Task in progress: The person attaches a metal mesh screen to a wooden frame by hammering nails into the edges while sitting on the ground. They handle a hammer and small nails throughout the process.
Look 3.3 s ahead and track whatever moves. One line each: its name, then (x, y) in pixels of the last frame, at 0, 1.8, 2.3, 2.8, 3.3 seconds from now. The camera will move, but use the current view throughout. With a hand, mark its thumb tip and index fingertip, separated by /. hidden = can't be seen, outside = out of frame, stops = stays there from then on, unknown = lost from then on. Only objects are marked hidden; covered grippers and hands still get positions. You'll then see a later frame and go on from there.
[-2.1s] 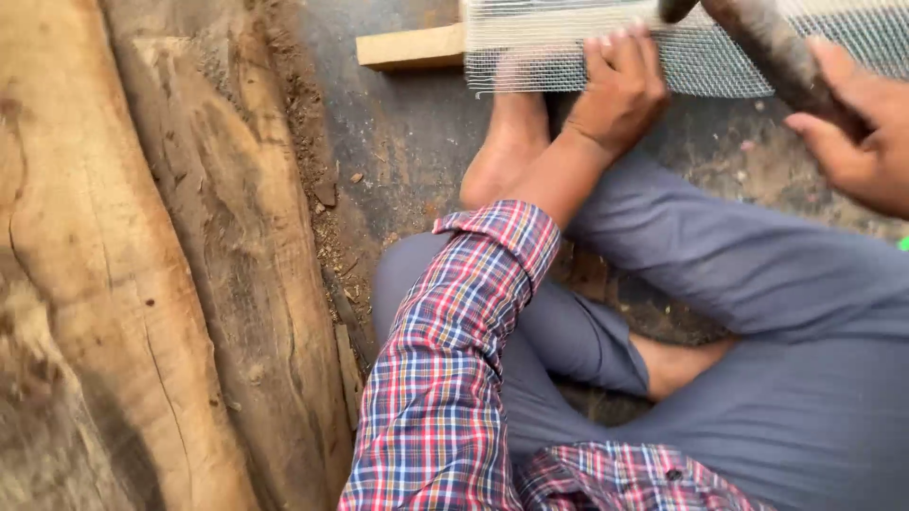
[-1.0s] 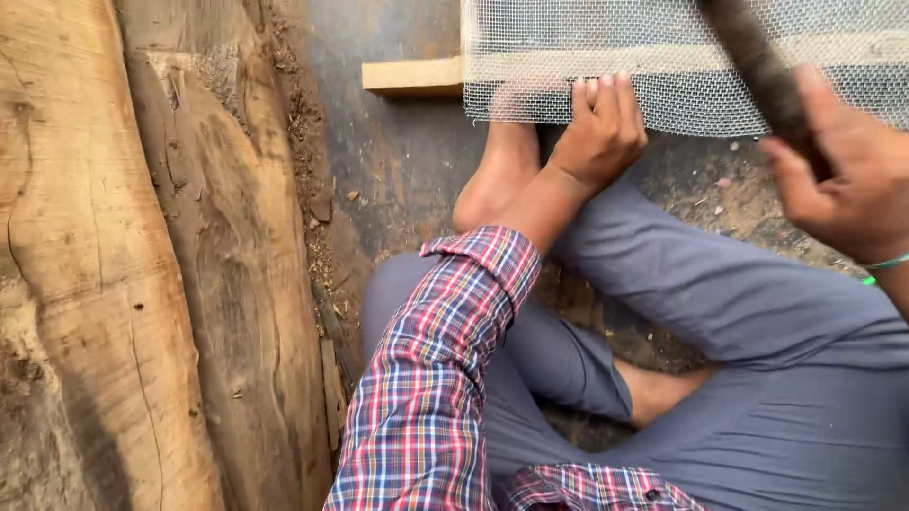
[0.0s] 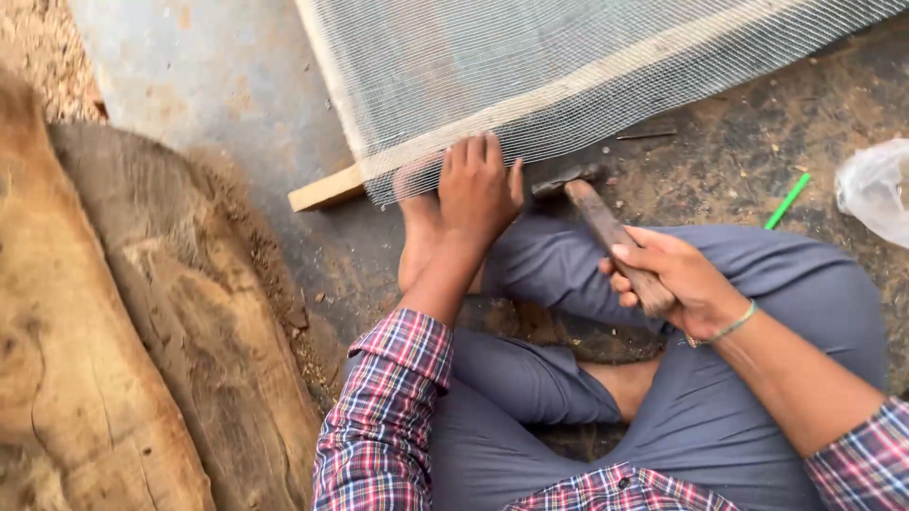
wooden-handled hammer: (604, 227) (574, 224) stops
left hand: (517, 162)/(490, 125) (398, 211)/(357, 181) (370, 212)/(355, 192) (389, 211)/(374, 195) (415, 239)/(406, 224)
right hand: (619, 250)/(601, 236) (818, 199)/(819, 198) unknown

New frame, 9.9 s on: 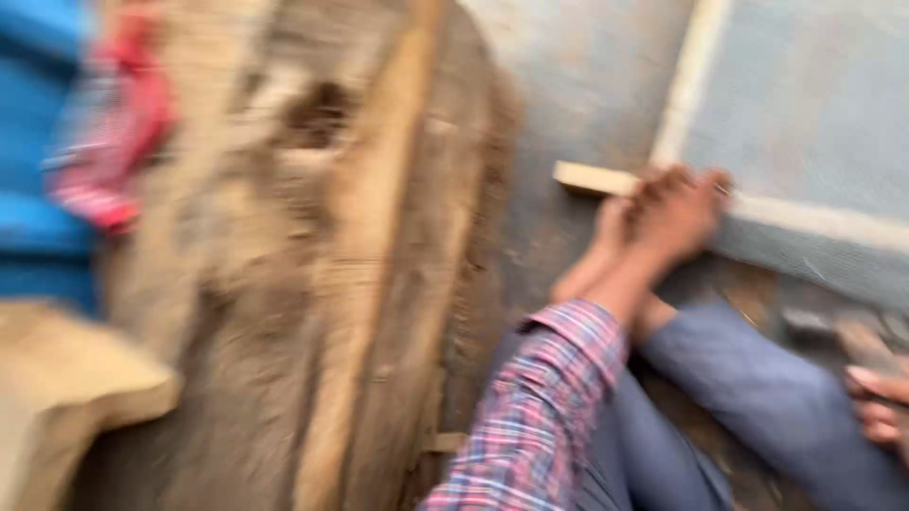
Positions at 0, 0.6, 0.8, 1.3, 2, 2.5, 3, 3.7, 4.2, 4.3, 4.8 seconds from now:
wooden-handled hammer: (873, 362) (779, 220) (775, 233) (801, 220) (807, 213) (771, 243) (866, 237) (811, 258) (804, 251) (787, 255) (776, 243)
left hand: (723, 172)/(692, 160) (713, 202)/(709, 187) (709, 204)/(709, 186) (714, 201)/(709, 185) (715, 204)/(707, 193) (709, 205)/(703, 190) (714, 246)/(690, 178) (675, 215)/(685, 184) (655, 215)/(672, 189) (664, 222)/(676, 194) (654, 215)/(669, 190)
right hand: (866, 382)/(880, 400) (769, 268)/(806, 197) (770, 273)/(802, 207) (789, 260)/(821, 190) (783, 257)/(818, 194) (761, 270)/(798, 211) (828, 256)/(884, 197) (785, 267)/(809, 222) (779, 265)/(796, 212) (773, 273)/(796, 219) (766, 263)/(780, 209)

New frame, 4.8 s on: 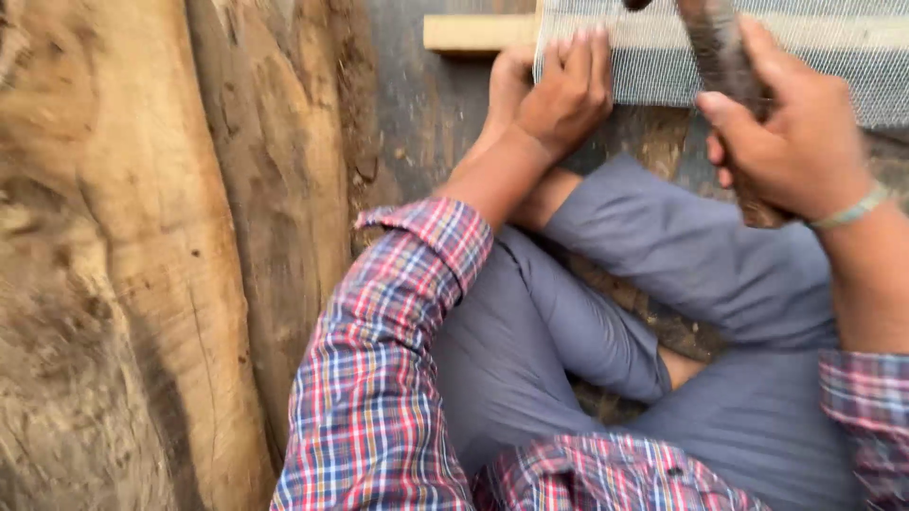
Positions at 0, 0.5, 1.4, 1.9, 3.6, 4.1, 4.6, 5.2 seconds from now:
wooden-handled hammer: (727, 74) (766, 50) (813, 4) (769, 54) (783, 206) (826, 246) (795, 245) (773, 223)
left hand: (575, 61)/(590, 20) (591, 77)/(591, 36) (590, 79)/(593, 40) (591, 77)/(599, 39) (678, 94)/(684, 16) unknown
right hand: (714, 105)/(733, 21) (743, 94)/(774, 3) (478, 185)/(465, 178) (762, 126)/(772, 38) (778, 201)/(748, 192) (840, 205)/(801, 185) (841, 204)/(833, 176) unknown

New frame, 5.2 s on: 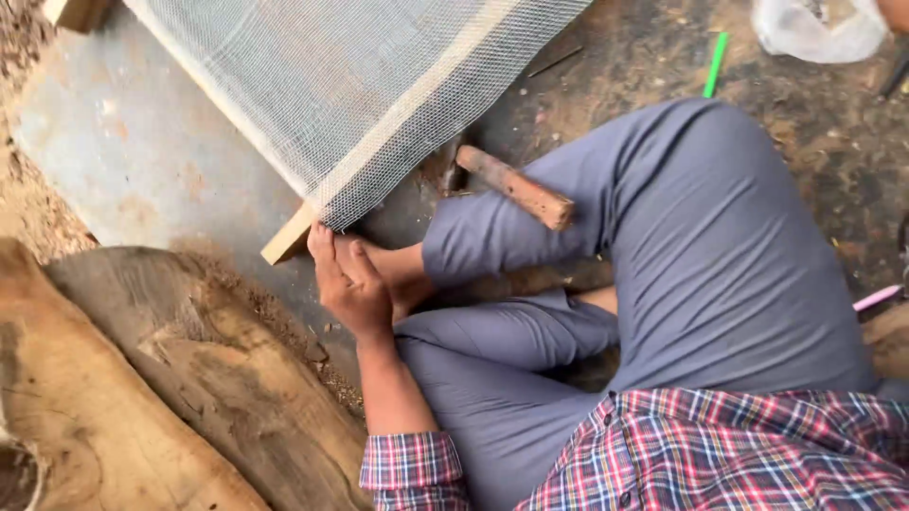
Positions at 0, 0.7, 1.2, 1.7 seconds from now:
left hand: (353, 242)/(326, 228) (326, 248)/(322, 260) (341, 238)/(340, 244) (409, 276)/(368, 256)

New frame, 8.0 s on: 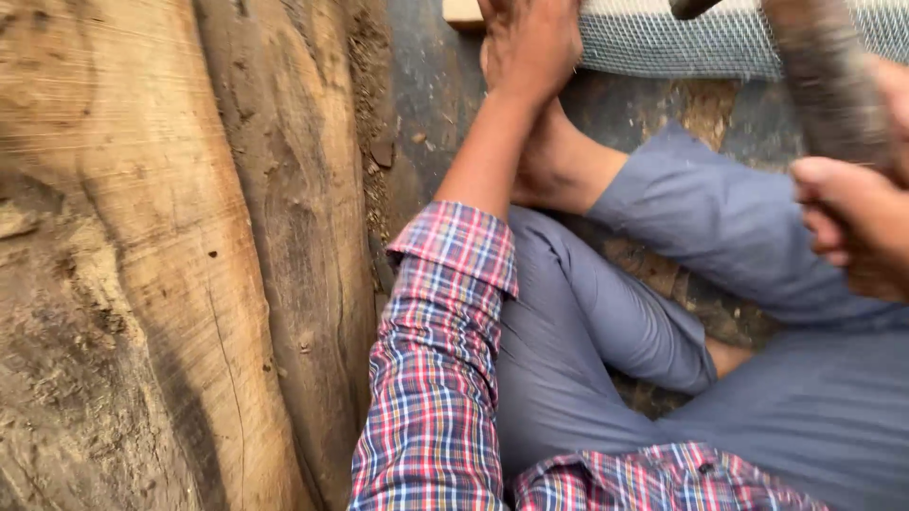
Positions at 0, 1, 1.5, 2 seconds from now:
wooden-handled hammer: (827, 78) (766, 17) (727, 40) outside
right hand: (816, 177)/(812, 143) (842, 41)/(839, 64) (719, 102)/(732, 19) (770, 31)/outside

